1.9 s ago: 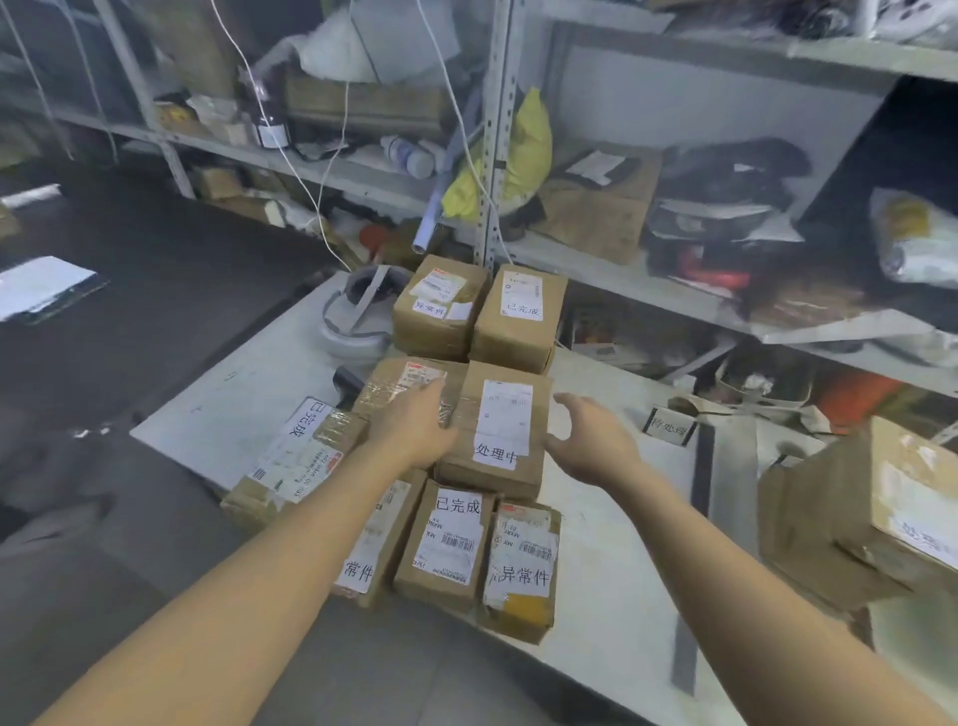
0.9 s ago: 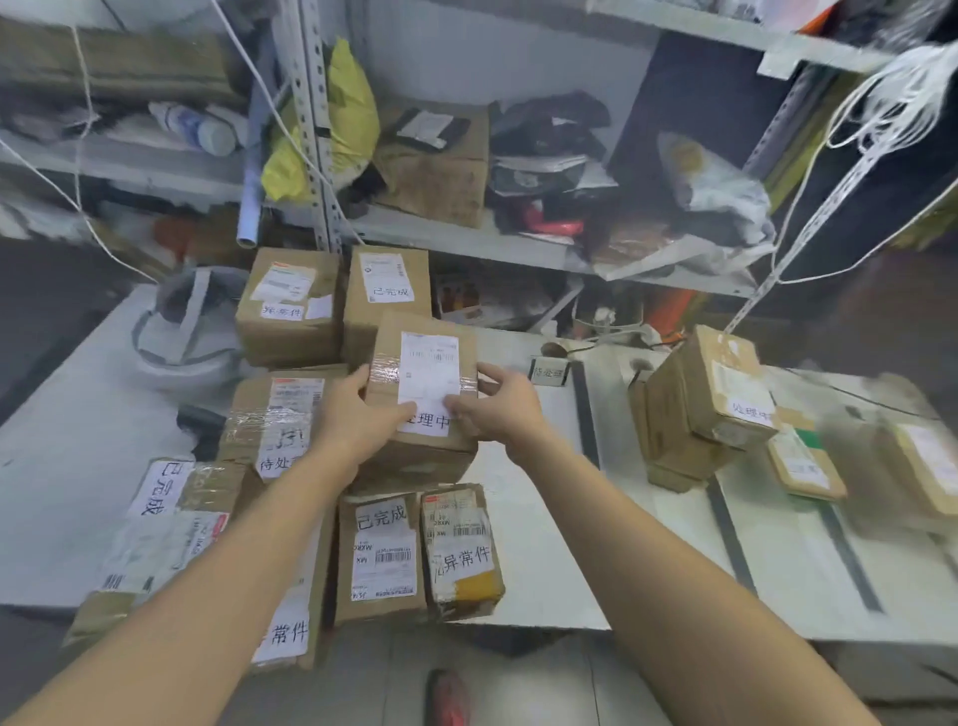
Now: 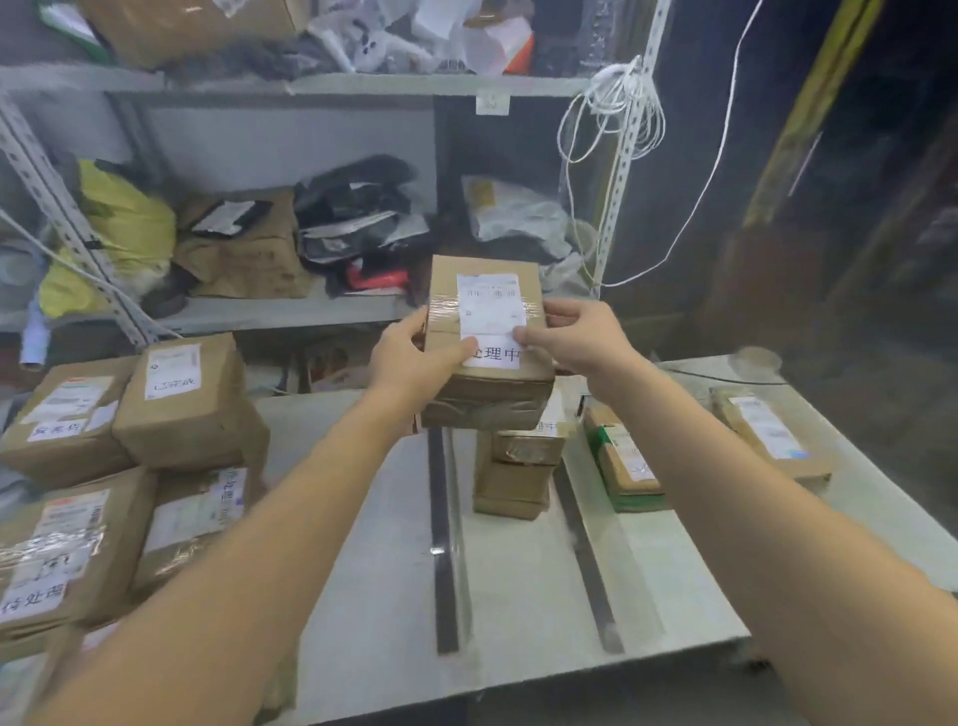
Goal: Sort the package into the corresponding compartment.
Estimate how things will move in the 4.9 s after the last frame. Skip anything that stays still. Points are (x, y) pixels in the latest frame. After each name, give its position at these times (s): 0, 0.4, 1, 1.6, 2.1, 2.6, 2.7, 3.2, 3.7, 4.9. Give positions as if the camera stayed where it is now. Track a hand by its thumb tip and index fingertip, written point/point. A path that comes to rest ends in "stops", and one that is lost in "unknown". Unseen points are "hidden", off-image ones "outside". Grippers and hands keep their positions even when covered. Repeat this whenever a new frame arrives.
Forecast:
cardboard box labeled 处理中: (488, 332) (547, 337) (535, 356) (538, 354) (528, 364) stops
plain cardboard box labeled 已完成: (183, 392) (183, 392) (183, 392) (183, 392) (183, 392) (183, 392) (183, 392) (183, 380) (189, 381) (580, 324)
left hand: (474, 338)/(455, 311) (544, 335)/(510, 311) (536, 351)/(494, 331) (528, 352)/(494, 336) (400, 335)/(365, 301) (180, 397)/(159, 353) (149, 405)/(130, 362) (144, 404)/(141, 396) (147, 406)/(147, 381) (562, 383)/(537, 331)
right hand: (513, 336)/(519, 308) (579, 329)/(590, 306) (564, 346)/(576, 325) (577, 343)/(594, 318) (482, 328)/(476, 297) (304, 378)/(303, 345) (270, 384)/(275, 358) (167, 400)/(195, 383) (171, 403)/(193, 385) (605, 400)/(624, 354)

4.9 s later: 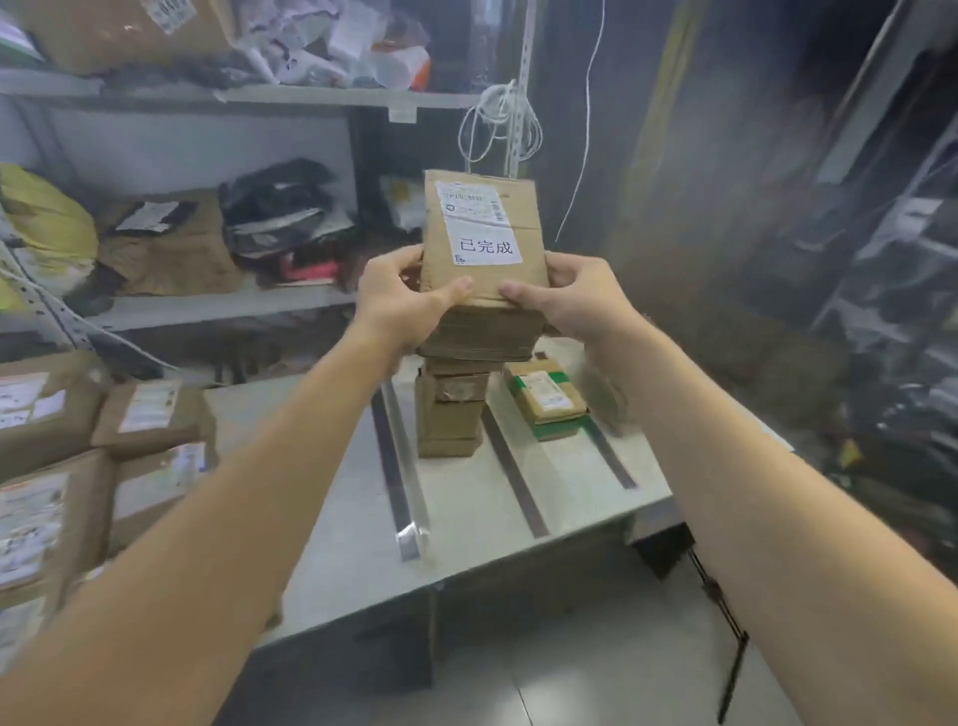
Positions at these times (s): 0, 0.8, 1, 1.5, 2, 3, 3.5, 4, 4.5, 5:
plain cardboard box labeled 已完成: (482, 254) (588, 332) (569, 334) (557, 357) (564, 348) hidden hidden hidden hidden hidden
cardboard box labeled 异常件: (42, 407) (42, 407) (42, 407) (42, 407) (42, 407) (42, 407) (42, 407) (18, 401) (33, 405) (56, 334)
left hand: (472, 279)/(454, 252) (596, 343)/(567, 327) (583, 343)/(558, 327) (573, 361)/(558, 343) (577, 338)/(548, 315) (128, 485)/(59, 457) outside outside outside (8, 368)/outside
right hand: (498, 287)/(509, 266) (611, 349)/(613, 334) (596, 344)/(595, 330) (581, 364)/(577, 352) (585, 329)/(579, 310) (260, 432)/(244, 394) (123, 429)/(111, 400) (22, 407)/(47, 390) (13, 418)/(55, 405) (45, 366)/(85, 345)

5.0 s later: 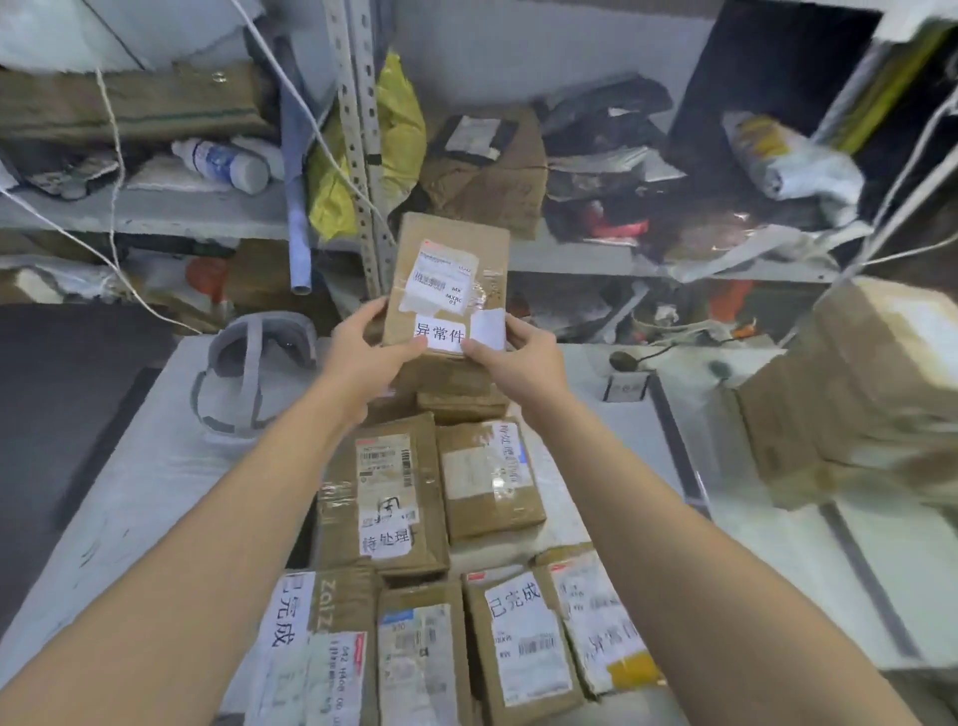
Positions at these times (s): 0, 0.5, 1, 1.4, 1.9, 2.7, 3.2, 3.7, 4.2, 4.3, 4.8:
cardboard box labeled 异常件: (448, 293) (847, 294) outside outside outside outside outside stops
left hand: (427, 338)/(395, 296) outside outside outside outside outside outside (805, 499)/(754, 441) (468, 462)/(422, 427) (417, 460)/(368, 431) (366, 505)/(350, 512)
right hand: (464, 344)/(485, 318) outside outside outside outside outside outside (905, 448)/(863, 387) (594, 419)/(567, 378) (561, 423)/(534, 382) (438, 487)/(438, 462)

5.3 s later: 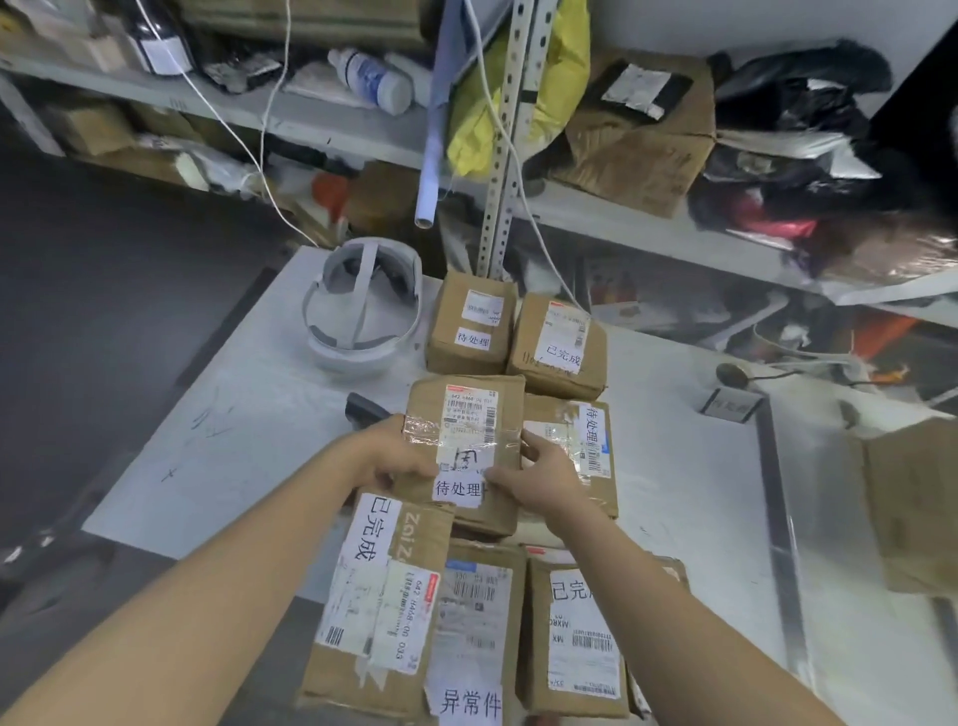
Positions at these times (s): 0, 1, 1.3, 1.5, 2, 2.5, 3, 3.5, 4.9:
wide worn cardboard box labeled 待处理: (463, 446) (540, 360) (763, 385) (889, 426) (833, 468) (809, 463) (824, 512) stops
taped cardboard box labeled 待处理: (575, 449) (575, 449) (575, 449) (575, 449) (575, 449) (575, 449) (575, 449) (575, 449) (602, 446)
left hand: (437, 476)/(440, 448) (508, 363)/(494, 316) (694, 379)/(682, 315) (811, 422)/(785, 364) (786, 466)/(738, 416) (763, 470)/(742, 429) (693, 399)/(655, 352) (544, 378)/(524, 329) (602, 459)/(589, 416)
right hand: (485, 472)/(502, 444) (567, 391)/(590, 345) (753, 412)/(787, 353) (863, 447)/(887, 385) (825, 486)/(831, 446) (799, 491)/(805, 468) (812, 441)/(813, 385) (692, 401)/(679, 354) (634, 460)/(652, 422)

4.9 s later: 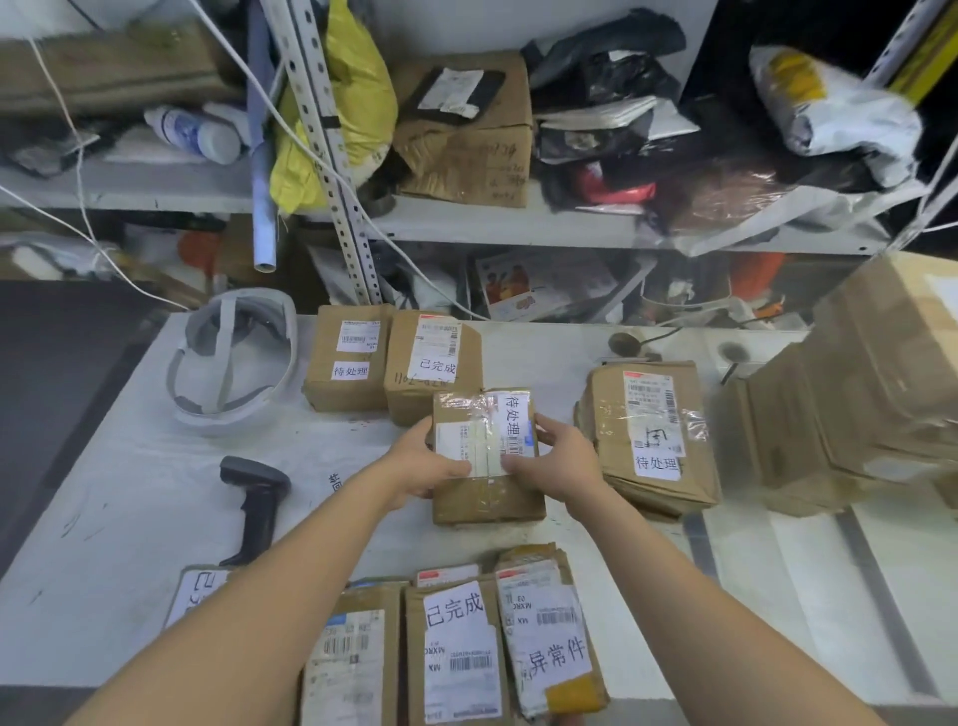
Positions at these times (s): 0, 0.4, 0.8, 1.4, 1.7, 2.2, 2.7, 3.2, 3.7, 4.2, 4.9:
taped cardboard box labeled 待处理: (486, 449) (575, 396) (671, 406) (674, 420) (684, 418) stops
small dented cardboard box labeled 已完成: (433, 361) (433, 361) (433, 361) (433, 361) (433, 361) (433, 361) (432, 359) (440, 346) (511, 280) (954, 374) outside
left hand: (472, 466)/(458, 425) (569, 412)/(539, 356) (672, 421)/(634, 364) (630, 389)/(589, 338) (470, 364)/(441, 308) (345, 356)/(334, 323) (402, 374)/(398, 356) (414, 372)/(412, 337) (481, 308)/(449, 251) (889, 399)/(806, 278) outside
right hand: (503, 459)/(523, 416) (614, 413)/(637, 363) (715, 426)/(727, 384) (701, 390)/(716, 340) (583, 366)/(591, 309) (451, 366)/(459, 323) (443, 377)/(477, 354) (451, 373)/(461, 347) (532, 321)/(550, 286) outside outside

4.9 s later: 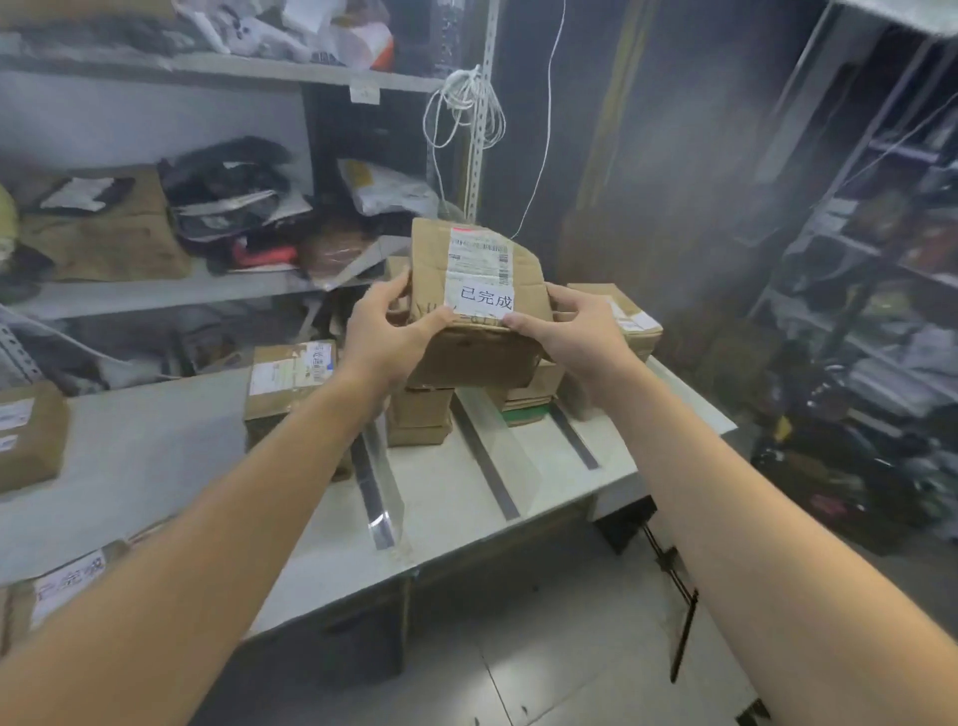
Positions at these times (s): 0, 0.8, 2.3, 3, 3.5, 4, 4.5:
small dented cardboard box labeled 已完成: (476, 299) (593, 282) (566, 281) (556, 291) hidden hidden hidden
left hand: (449, 302)/(410, 263) (580, 282)/(542, 262) (536, 273)/(504, 248) (241, 377)/(182, 328) outside outside outside
right hand: (503, 313)/(522, 287) (608, 283)/(611, 270) (557, 277)/(553, 255) (350, 337)/(326, 297) (154, 393)/(142, 354) (62, 421)/(70, 392) outside/(7, 432)

